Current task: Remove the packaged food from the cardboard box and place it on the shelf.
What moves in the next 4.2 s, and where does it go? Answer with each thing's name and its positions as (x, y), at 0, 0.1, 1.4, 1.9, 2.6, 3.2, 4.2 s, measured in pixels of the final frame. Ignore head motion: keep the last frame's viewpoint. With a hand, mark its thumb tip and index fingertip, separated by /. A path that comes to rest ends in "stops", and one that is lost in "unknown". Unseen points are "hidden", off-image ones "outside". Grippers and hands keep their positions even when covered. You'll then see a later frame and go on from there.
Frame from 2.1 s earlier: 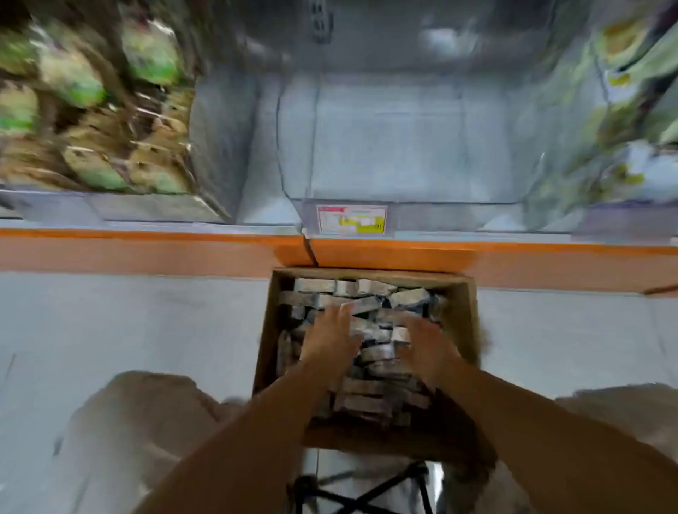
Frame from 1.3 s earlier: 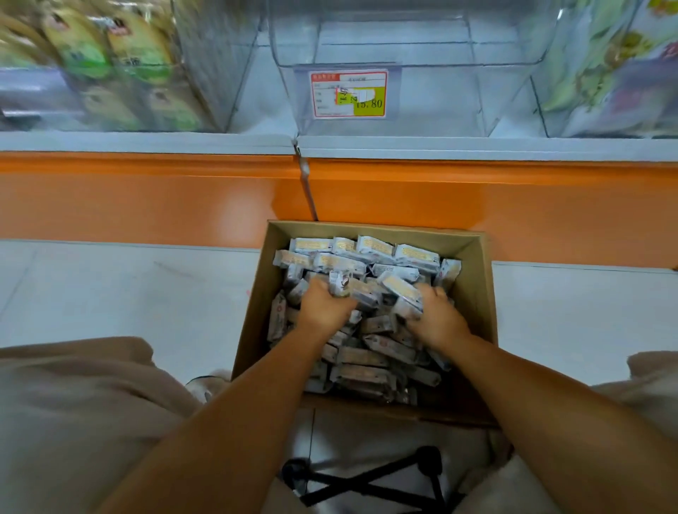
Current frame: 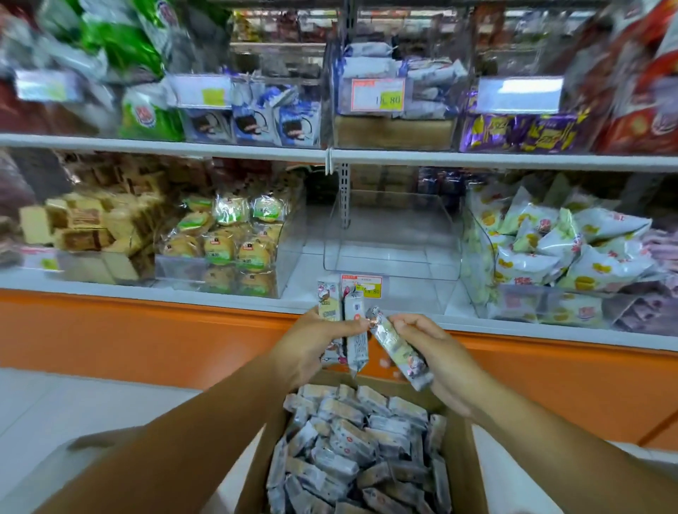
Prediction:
small white snack packet: (398, 348) (396, 339) (343, 249) stops
small white snack packet: (356, 331) (353, 320) (318, 225) (342, 226) (358, 223) (359, 248) (356, 249)
small white snack packet: (329, 316) (329, 302) (298, 208) (316, 204) (304, 212) (308, 235) (309, 223)
left hand: (374, 326)/(366, 317) (371, 316)/(365, 307) (321, 225)/(319, 214) (358, 221)/(332, 203) (331, 221)/(322, 215) (328, 239)/(325, 236) (303, 235)/(309, 237)
right hand: (393, 331)/(384, 326) (379, 346)/(376, 315) (350, 243)/(346, 235) (344, 242)/(348, 220) (377, 229)/(373, 218) (362, 255)/(362, 241) (359, 230)/(354, 220)

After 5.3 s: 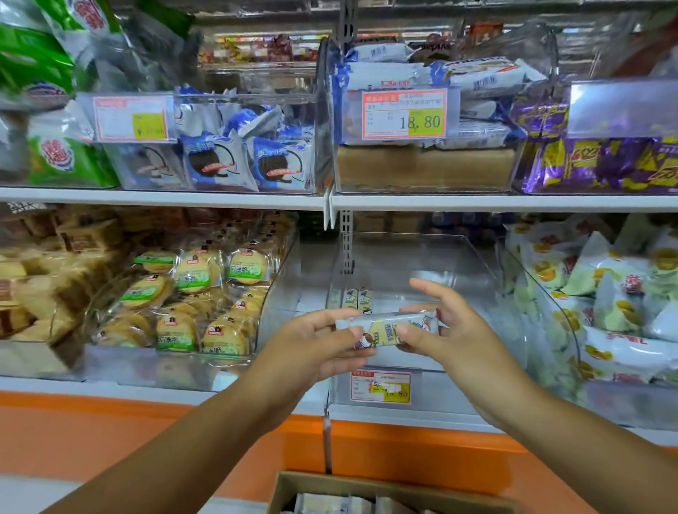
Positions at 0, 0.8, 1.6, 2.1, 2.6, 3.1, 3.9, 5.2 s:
small white snack packet: (387, 329) (403, 291) (382, 306) stops
small white snack packet: hidden hidden hidden hidden hidden outside outside (424, 472)
small white snack packet: hidden hidden hidden hidden hidden hidden outside (373, 482)
small white snack packet: hidden hidden hidden hidden hidden hidden outside (348, 462)
left hand: (360, 331)/(363, 316) (331, 304)/(316, 269) (336, 324)/(336, 285) outside/(325, 474) outside outside outside (383, 475)/(387, 460)
right hand: (394, 327)/(404, 277) (394, 300)/(406, 282) (373, 323)/(371, 305) (436, 432)/(427, 432) outside outside outside (402, 483)/(402, 462)

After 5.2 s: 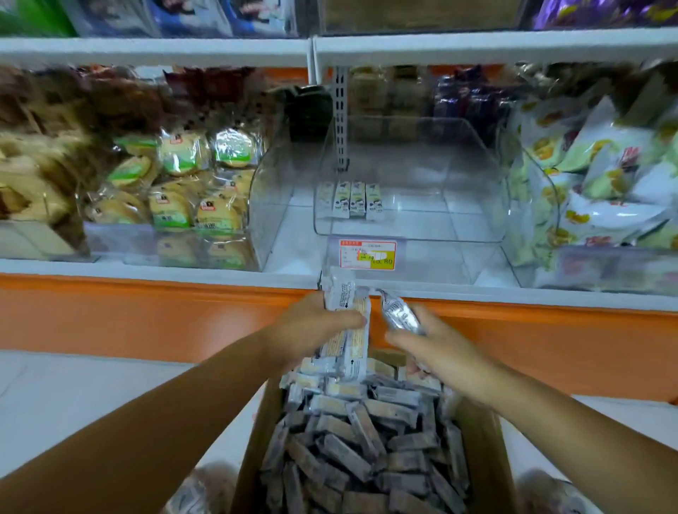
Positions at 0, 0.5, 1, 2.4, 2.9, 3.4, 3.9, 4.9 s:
small white snack packet: (403, 321) (409, 251) (414, 170) (388, 196) stops
small white snack packet: (358, 329) (352, 251) (306, 188) (356, 180) (397, 219) (398, 202) (393, 194) (404, 202)
small white snack packet: (337, 315) (333, 215) (289, 170) (316, 168) (338, 198) (335, 179) (324, 164) (303, 196)
left hand: (366, 322)/(371, 314) (380, 228)/(376, 220) (324, 183)/(316, 180) (366, 155)/(360, 155) (376, 202)/(370, 194) (374, 191)/(374, 167) (361, 175)/(351, 157) (334, 198)/(322, 198)
right hand: (383, 328)/(383, 314) (399, 274)/(387, 217) (421, 203)/(411, 175) (358, 217)/(367, 166) (405, 244)/(393, 214) (411, 222)/(408, 190) (407, 222)/(392, 193) (410, 214)/(401, 198)

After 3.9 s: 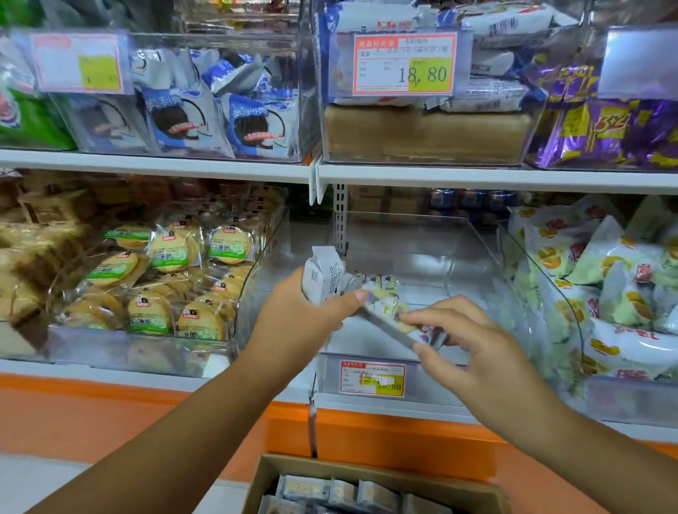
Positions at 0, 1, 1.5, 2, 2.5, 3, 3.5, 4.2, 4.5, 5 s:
small white snack packet: (397, 315) (406, 296) stops
small white snack packet: (322, 281) (297, 306) (341, 304) (391, 341) (399, 314) (425, 266) (423, 298) stops
left hand: (362, 292)/(352, 272) (332, 311)/(319, 306) (355, 296)/(359, 287) (368, 304)/(372, 278) (395, 347)/(400, 323) (339, 300)/(323, 257) (328, 315)/(328, 274) (304, 431)/(322, 402) outside outside
right hand: (414, 348)/(397, 319) (413, 311)/(403, 292) (353, 348)/(367, 318) (420, 353)/(403, 339) (412, 325)/(425, 290) (433, 277)/(435, 256) (425, 300)/(426, 294) (420, 380)/(408, 374) outside outside

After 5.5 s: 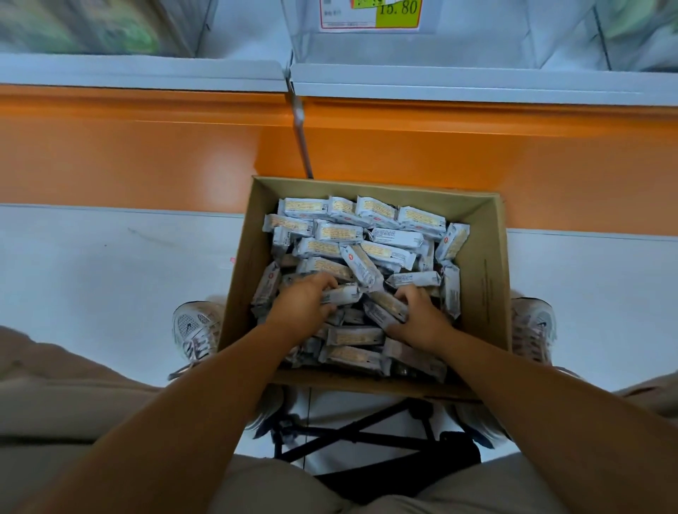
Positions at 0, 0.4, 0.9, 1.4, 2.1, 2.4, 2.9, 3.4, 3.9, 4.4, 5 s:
small white snack packet: (388, 304) (380, 293) (385, 212) outside outside outside outside outside outside outside outside
small white snack packet: (341, 295) (331, 280) (363, 232) outside outside outside outside outside outside outside outside
small white snack packet: hidden hidden (335, 230) outside outside outside outside outside outside outside outside
left hand: (334, 303)/(335, 281) (346, 297)/(335, 282) (373, 232)/(372, 221) outside outside outside outside outside outside outside outside
right hand: (385, 326)/(393, 301) (385, 310)/(387, 290) (376, 243)/(394, 224) (478, 5)/outside outside outside outside outside outside outside outside

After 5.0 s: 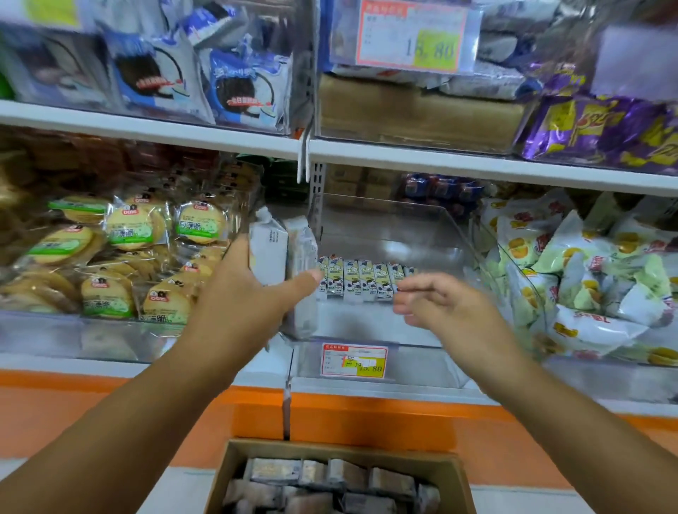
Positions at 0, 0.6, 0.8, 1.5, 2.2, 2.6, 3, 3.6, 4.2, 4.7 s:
small white snack packet: (301, 276) (369, 304) (361, 297) (344, 306) (343, 314) (313, 321) stops
small white snack packet: (268, 251) (304, 309) (305, 311) (274, 301) (275, 292) (277, 299) (296, 291) (342, 288) (359, 303) (334, 323)
left hand: (320, 270)/(290, 249) (351, 312)/(347, 281) (350, 301)/(349, 281) (322, 290)/(314, 278) (306, 305)/(284, 289) (304, 314)/(295, 306) (302, 302)/(320, 286) (317, 329)/(315, 293) (306, 313)/(307, 267) (301, 320)/(309, 269)
right hand: (404, 298)/(395, 286) (375, 339)/(375, 294) (366, 340)/(367, 290) (341, 349)/(354, 306) (343, 318)/(342, 301) (332, 339)/(321, 320) (345, 272)/(332, 273) (357, 287)/(356, 272) (363, 311)/(364, 299) (344, 341)/(340, 315)

